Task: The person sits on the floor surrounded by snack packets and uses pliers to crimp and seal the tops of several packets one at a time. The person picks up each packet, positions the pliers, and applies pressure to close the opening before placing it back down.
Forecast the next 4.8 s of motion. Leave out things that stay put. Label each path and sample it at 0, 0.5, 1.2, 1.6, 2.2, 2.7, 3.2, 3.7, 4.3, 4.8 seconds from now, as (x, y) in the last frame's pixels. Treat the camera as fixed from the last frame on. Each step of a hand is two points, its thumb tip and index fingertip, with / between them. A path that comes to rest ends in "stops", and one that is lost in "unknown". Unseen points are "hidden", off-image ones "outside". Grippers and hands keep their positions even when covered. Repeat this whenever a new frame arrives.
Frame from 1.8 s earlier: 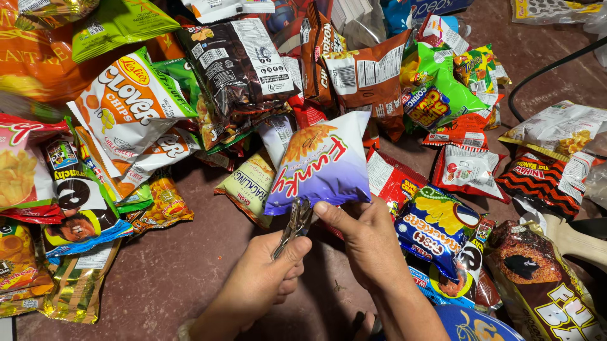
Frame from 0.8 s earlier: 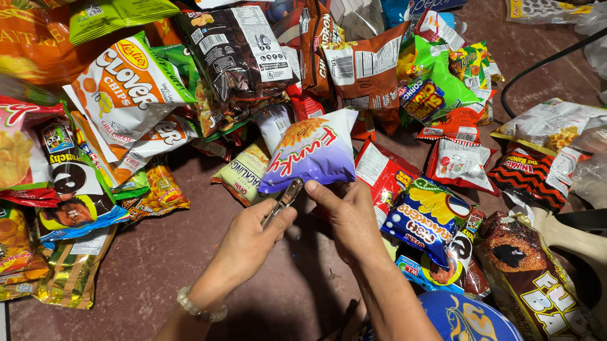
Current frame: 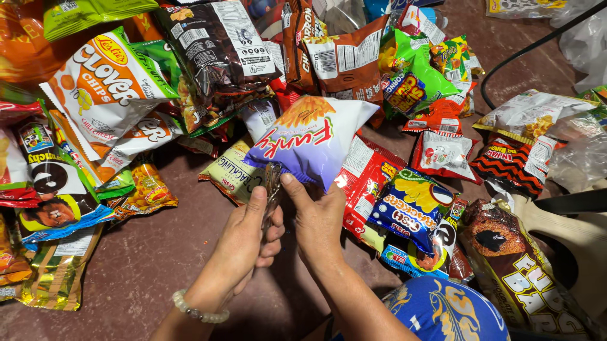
purple and white Funky snack packet: (310, 138) (305, 142) (298, 141) (296, 149) (295, 152) (297, 151) (299, 149) (299, 146) (299, 146) (299, 156)
metal punch pliers: (270, 189) (270, 194) (270, 205) (270, 204) (271, 201) (272, 202) (269, 213) (266, 213) (266, 216) (280, 204)
left hand: (257, 188)/(275, 221) (257, 191)/(278, 225) (260, 208)/(280, 207) (281, 217)/(268, 223) (282, 211)/(276, 230) (274, 206)/(281, 229) (248, 195)/(283, 226) (236, 191)/(281, 226) (237, 190)/(279, 231) (264, 199)/(277, 227)
right hand: (285, 177)/(290, 166) (285, 178)/(290, 165) (294, 176)/(294, 164) (291, 183)/(303, 200) (292, 183)/(305, 201) (292, 181)/(298, 189) (293, 180)/(291, 176) (292, 178)/(293, 175) (295, 176)/(297, 176) (310, 178)/(325, 166)

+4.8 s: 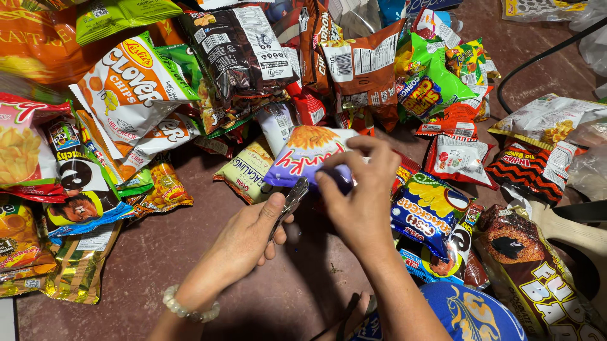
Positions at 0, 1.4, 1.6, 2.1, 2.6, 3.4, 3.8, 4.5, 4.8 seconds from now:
purple and white Funky snack packet: (311, 154) (303, 155) (305, 155) (305, 152) (306, 151) (311, 158) (311, 153) (299, 176) (294, 172)
metal punch pliers: (291, 202) (293, 199) (296, 200) (292, 201) (289, 204) (281, 186) (280, 178) (243, 169) (233, 170)
left hand: (277, 196)/(287, 225) (293, 206)/(268, 228) (294, 207)/(271, 227) (295, 209)/(271, 229) (299, 211)/(277, 226) (276, 190)/(282, 216) (272, 186)/(285, 201) (260, 177)/(258, 179) (263, 183)/(254, 175)
right hand: (322, 176)/(337, 165) (308, 198)/(316, 190) (306, 200)/(315, 189) (305, 197)/(312, 189) (304, 194)/(313, 188) (351, 160)/(349, 165) (314, 207)/(321, 196) (335, 173)/(330, 172) (337, 171)/(331, 165)

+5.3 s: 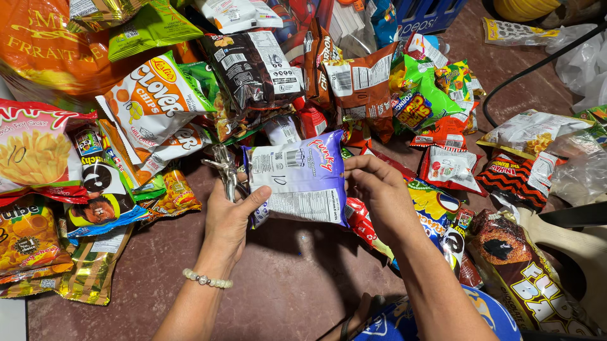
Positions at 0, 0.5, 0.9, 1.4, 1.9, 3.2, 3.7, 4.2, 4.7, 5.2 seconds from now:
purple and white Funky snack packet: (298, 180) (291, 168) (285, 177) (264, 155) (274, 158) (321, 132) (316, 136) (312, 140) (307, 151) (299, 166)
metal punch pliers: (227, 172) (225, 172) (231, 172) (197, 160) (199, 155) (301, 200) (300, 198) (296, 199) (293, 202) (285, 208)
left hand: (268, 190)/(250, 176) (267, 189)/(243, 177) (249, 175)/(267, 175) (251, 174)/(237, 154) (250, 177)/(236, 157) (310, 207)/(311, 211) (309, 206)/(307, 208) (305, 205)/(302, 209) (313, 211)/(300, 217) (302, 219)/(294, 230)
right hand: (356, 171)/(346, 169) (331, 176)/(333, 170) (307, 205)/(298, 193) (307, 189)/(307, 196) (302, 204)/(297, 198) (324, 183)/(325, 165) (321, 184)/(323, 170) (318, 186)/(313, 172) (261, 240)/(276, 205) (264, 237)/(271, 222)

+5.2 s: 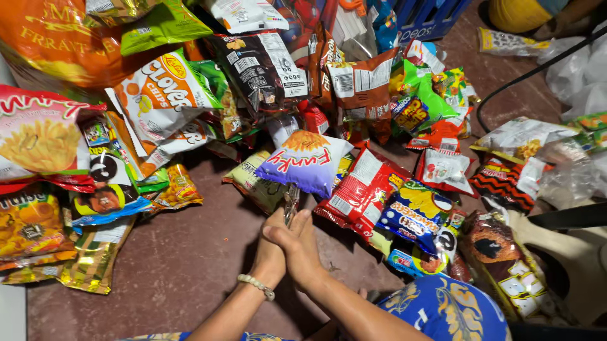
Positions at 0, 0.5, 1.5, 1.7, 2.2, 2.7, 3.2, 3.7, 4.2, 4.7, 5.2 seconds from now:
purple and white Funky snack packet: (304, 162) (301, 162) (297, 175) (302, 169) (302, 167) (304, 170) (308, 168) (300, 176) (297, 179) (303, 166) (304, 168)
metal punch pliers: (290, 203) (290, 208) (282, 220) (283, 221) (287, 209) (286, 212) (293, 215) (295, 218) (294, 219) (291, 204) (287, 202)
left hand: (306, 213)/(298, 225) (308, 217)/(295, 227) (291, 228)/(288, 230) (290, 222)/(285, 223) (293, 221)/(295, 225) (295, 217)/(290, 224) (303, 224)/(290, 230) (305, 228)/(293, 223) (305, 227)/(295, 223) (295, 212)/(304, 229) (289, 210)/(299, 231)
right hand: (271, 230)/(277, 216) (263, 229)/(279, 219) (260, 235)/(274, 232) (293, 206)/(284, 212) (304, 201)/(302, 206) (299, 204)/(297, 202) (314, 201)/(315, 206) (318, 203)/(317, 201) (317, 202)/(316, 200) (306, 199)/(305, 199) (299, 199)/(300, 199)

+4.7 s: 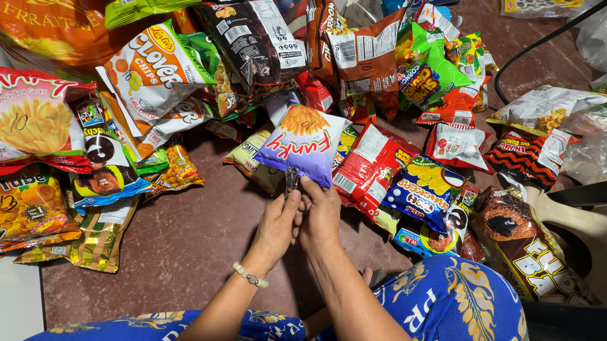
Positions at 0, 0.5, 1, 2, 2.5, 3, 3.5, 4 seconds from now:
purple and white Funky snack packet: (303, 144) (305, 146) (306, 143) (310, 137) (312, 138) (310, 139) (313, 131) (315, 129)
metal punch pliers: (290, 184) (287, 182) (288, 185) (297, 186) (299, 187) (297, 180) (294, 193) (295, 195)
left hand: (294, 192)/(304, 209) (289, 190)/(299, 211) (290, 189)/(301, 196) (298, 190)/(297, 209) (301, 194)/(298, 219) (293, 186)/(305, 208) (293, 186)/(304, 196) (285, 180)/(309, 196)
right hand: (305, 178)/(305, 179) (300, 179)/(301, 178) (302, 182)/(307, 170) (301, 180)/(306, 169) (304, 187)/(307, 170) (320, 187)/(319, 169) (325, 176)/(316, 163) (327, 170)/(318, 162)

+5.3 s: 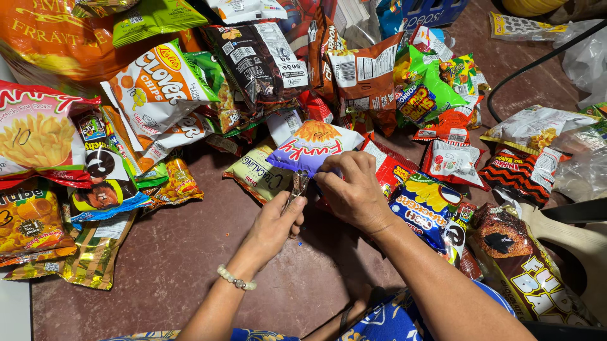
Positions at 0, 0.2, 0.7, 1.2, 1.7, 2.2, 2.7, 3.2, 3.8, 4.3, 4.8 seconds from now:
metal punch pliers: (296, 190) (295, 192) (297, 195) (300, 198) (301, 196) (301, 196) (303, 198) (299, 197) (296, 196) (298, 206) (296, 208)
left hand: (303, 198)/(302, 211) (303, 200)/(295, 214) (305, 201)/(294, 202) (306, 208)/(296, 201) (304, 206)/(293, 198) (302, 208)/(289, 196) (305, 211)/(291, 204) (308, 210)/(296, 210) (308, 203)/(304, 213) (289, 194)/(310, 208) (285, 190)/(310, 212)

